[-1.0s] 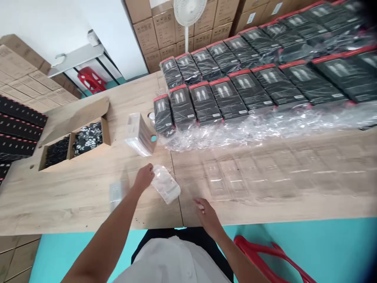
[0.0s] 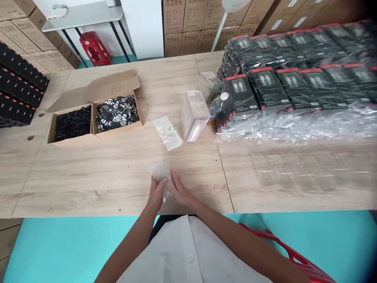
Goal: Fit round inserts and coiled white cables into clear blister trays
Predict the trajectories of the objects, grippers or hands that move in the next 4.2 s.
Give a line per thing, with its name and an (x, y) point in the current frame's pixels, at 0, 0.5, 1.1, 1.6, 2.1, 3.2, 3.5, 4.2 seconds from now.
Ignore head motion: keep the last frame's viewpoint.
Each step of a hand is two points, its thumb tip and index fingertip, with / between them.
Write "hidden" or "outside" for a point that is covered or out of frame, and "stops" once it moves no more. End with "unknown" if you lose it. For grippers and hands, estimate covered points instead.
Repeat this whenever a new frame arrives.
short stack of clear blister trays: (162, 176) (199, 196) (253, 233) (233, 227) (233, 221) (233, 221) (234, 223) (229, 222)
clear blister tray: hidden hidden hidden hidden (230, 195) (235, 192) (250, 178) (273, 190)
clear blister tray: hidden hidden hidden hidden hidden hidden (230, 193) (243, 208)
left hand: (168, 179)/(164, 171) (190, 168)/(187, 168) (227, 185)/(220, 190) (211, 179)/(210, 179) (215, 176)/(211, 176) (217, 178)/(210, 172) (217, 179)/(212, 174) (213, 178)/(210, 172)
right hand: (167, 186)/(170, 170) (194, 210)/(196, 179) (225, 198)/(229, 202) (225, 185)/(226, 186) (242, 185)/(239, 189) (245, 187)/(242, 193) (264, 172)/(263, 178) (250, 185)/(246, 189)

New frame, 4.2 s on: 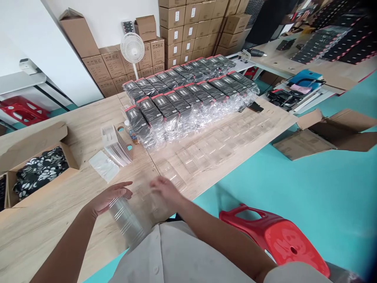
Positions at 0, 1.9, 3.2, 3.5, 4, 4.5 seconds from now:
short stack of clear blister trays: (127, 220) (160, 190) (69, 244) (63, 238) (71, 238) (100, 219)
clear blister tray: hidden hidden hidden hidden (89, 224) (115, 202)
right hand: (154, 179)/(157, 183) (163, 192)/(161, 183) (82, 233)/(84, 229) (62, 229)/(66, 233) (93, 211)/(96, 217) (116, 219)/(114, 209)

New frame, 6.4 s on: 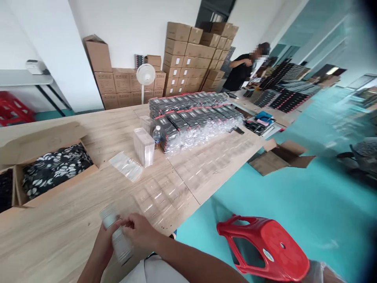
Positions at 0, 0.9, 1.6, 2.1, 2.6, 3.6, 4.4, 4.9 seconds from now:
short stack of clear blister trays: (117, 234) outside outside outside outside outside outside outside
clear blister tray: hidden (125, 240) (104, 229) hidden hidden hidden hidden hidden
right hand: (124, 231)/(120, 228) (126, 232)/(124, 218) (101, 248)/(98, 238) outside (80, 255)/(81, 238) outside outside (73, 238)/(80, 229)

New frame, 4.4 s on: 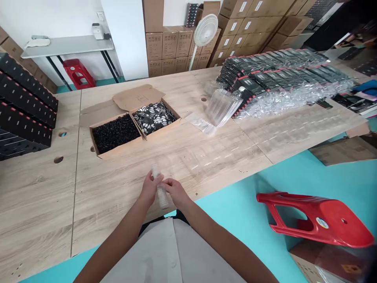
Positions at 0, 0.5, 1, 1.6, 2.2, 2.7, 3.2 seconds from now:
short stack of clear blister trays: (160, 187) (153, 186) (154, 187) (134, 191) (117, 195) (120, 200) hidden
left hand: (164, 175)/(160, 170) (154, 173)/(151, 174) (155, 173)/(153, 173) (133, 176)/(131, 176) (117, 179)/(109, 179) (113, 183)/(103, 182) (108, 204)/(96, 199)
right hand: (159, 183)/(161, 187) (186, 166)/(186, 163) (153, 181)/(156, 185) (145, 185)/(142, 181) (139, 179)/(140, 178) (121, 188)/(126, 192) (132, 210)/(126, 207)

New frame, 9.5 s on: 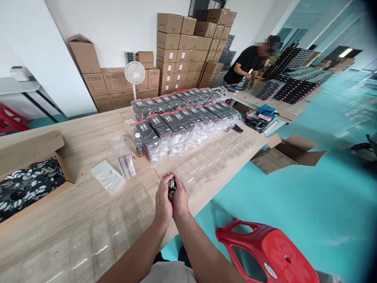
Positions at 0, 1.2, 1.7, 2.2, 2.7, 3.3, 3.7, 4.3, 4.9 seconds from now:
bunch of black-and-white round inserts: (171, 188) (179, 186) (173, 183) (184, 192) (225, 176) (259, 162) (252, 156) (267, 150) (259, 143)
left hand: (166, 182)/(174, 176) (172, 178)/(175, 173) (165, 174)/(168, 169) (183, 181)/(187, 181) (228, 181)/(235, 180) (250, 156)/(254, 158) (249, 149)/(251, 151) (261, 145)/(261, 147) (255, 138)/(256, 140)
right hand: (176, 175)/(171, 174) (183, 174)/(181, 173) (180, 171)/(174, 176) (190, 178)/(183, 175) (233, 179)/(226, 178) (261, 157)/(256, 155) (265, 155)/(259, 152) unknown

